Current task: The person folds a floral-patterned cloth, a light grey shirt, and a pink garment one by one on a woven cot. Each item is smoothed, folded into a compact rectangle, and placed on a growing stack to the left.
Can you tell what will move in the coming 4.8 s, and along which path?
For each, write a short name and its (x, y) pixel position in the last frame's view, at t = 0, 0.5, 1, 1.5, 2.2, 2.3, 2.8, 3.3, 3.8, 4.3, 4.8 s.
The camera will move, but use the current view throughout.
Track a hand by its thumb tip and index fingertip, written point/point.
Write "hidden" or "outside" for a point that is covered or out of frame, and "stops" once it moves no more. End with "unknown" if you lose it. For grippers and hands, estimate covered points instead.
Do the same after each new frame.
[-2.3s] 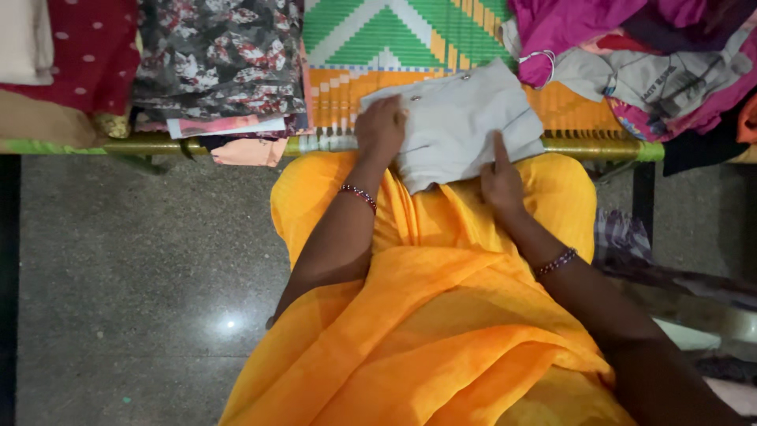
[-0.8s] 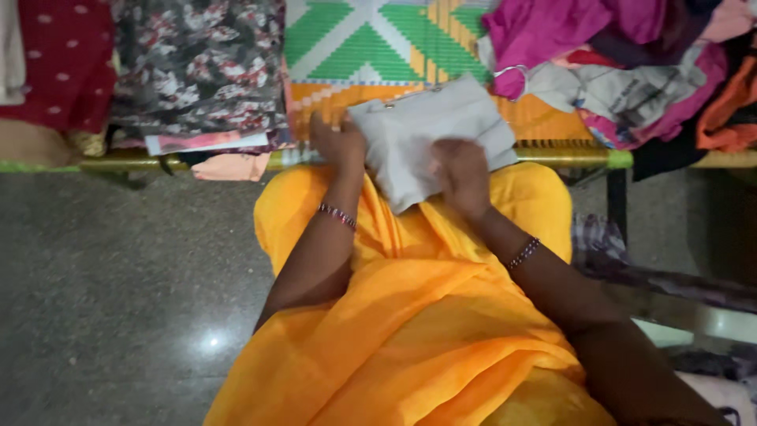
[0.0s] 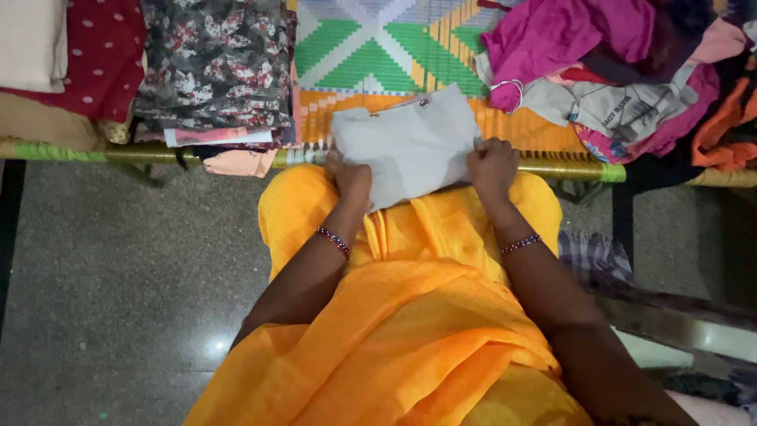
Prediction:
light grey shirt: (408, 148) (408, 148) (406, 150) (411, 149) (330, 47) outside (205, 43) (163, 46) (176, 44) (195, 56) (217, 48)
left hand: (372, 188)/(361, 162) (375, 157)/(338, 136) (372, 157)/(339, 146) (375, 147)/(377, 143) (320, 4)/outside outside (213, 95)/(162, 105) (296, 66)/(281, 14) (245, 19)/outside (290, 34)/outside (186, 72)/(158, 49)
right hand: (473, 150)/(484, 146) (469, 133)/(479, 120) (478, 157)/(470, 141) (479, 140)/(478, 124) (483, 132)/(478, 127) (484, 135)/(479, 129) (477, 142)/(472, 136) (475, 143)/(469, 140) (463, 154)/(461, 153) stops

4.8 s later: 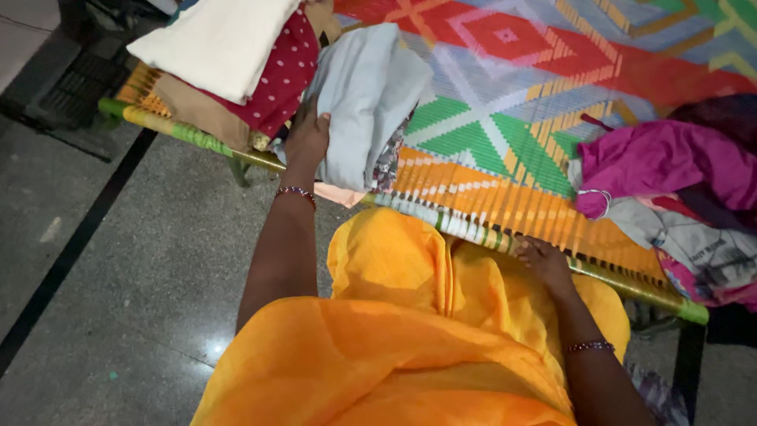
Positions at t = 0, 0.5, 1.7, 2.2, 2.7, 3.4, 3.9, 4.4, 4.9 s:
light grey shirt: (361, 104) (364, 105) (395, 95) stops
pink garment: (656, 157) (656, 157) (656, 157) (656, 157) (640, 152) (614, 153) (572, 166) (552, 173) (578, 168)
left hand: (326, 114)/(312, 94) (422, 139)/(425, 122) (432, 164)/(437, 133) (469, 225)/(476, 188) (466, 219)/(470, 186) (473, 214)/(479, 234) (463, 198)/(473, 199) (453, 201)/(457, 176) (486, 242)/(505, 213)
right hand: (525, 244)/(520, 239) (524, 249)/(521, 243) (502, 241)/(500, 237) (547, 226)/(550, 216) (552, 220)/(560, 209) (513, 221)/(516, 207) (479, 245)/(476, 232) (493, 236)/(496, 219) (495, 232)/(507, 211)

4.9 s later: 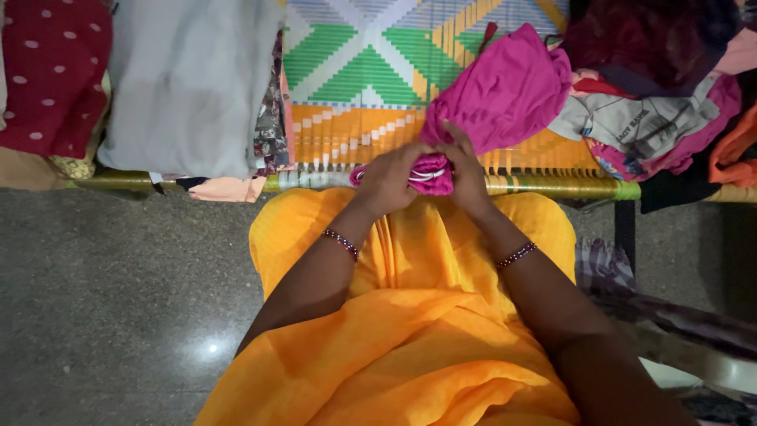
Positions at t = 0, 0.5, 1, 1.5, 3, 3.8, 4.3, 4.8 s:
pink garment: (491, 104) (493, 100) (426, 120) (421, 151) (376, 147) (216, 193) (257, 153) (431, 160)
left hand: (420, 184)/(431, 147) (414, 180)/(419, 156) (321, 103)/(320, 86) (366, 151)/(368, 127) (160, 102)/(177, 104) outside outside unknown
right hand: (429, 167)/(435, 140) (424, 173)/(427, 148) (444, 153)/(443, 143) (438, 157)/(441, 127) (541, 142)/(548, 116) (454, 189)/(453, 167) (553, 130)/(549, 119) (599, 281)/(567, 259)

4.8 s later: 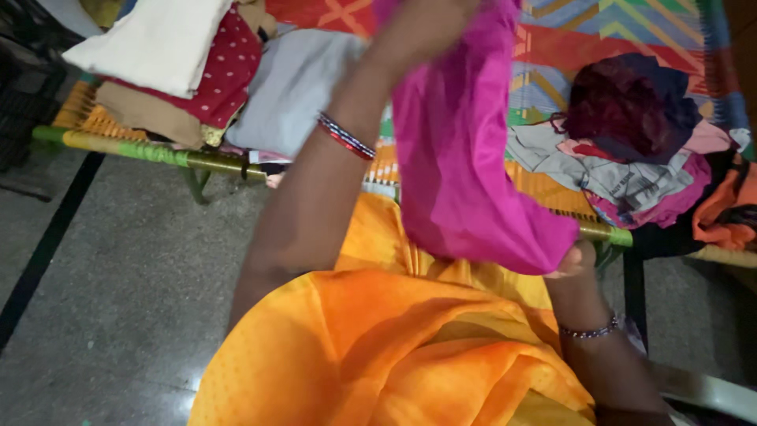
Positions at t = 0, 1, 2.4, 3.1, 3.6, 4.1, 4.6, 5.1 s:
pink garment: (459, 154) (552, 144) (460, 157) (491, 101) (508, 83) (519, 109) (531, 113) (496, 161)
right hand: (573, 253)/(549, 236) (658, 149)/(663, 89) (586, 121)/(622, 74) (682, 79)/(697, 35) (686, 65)/(729, 13) (703, 76)/(734, 68) (750, 18)/outside (573, 86)/(555, 66)

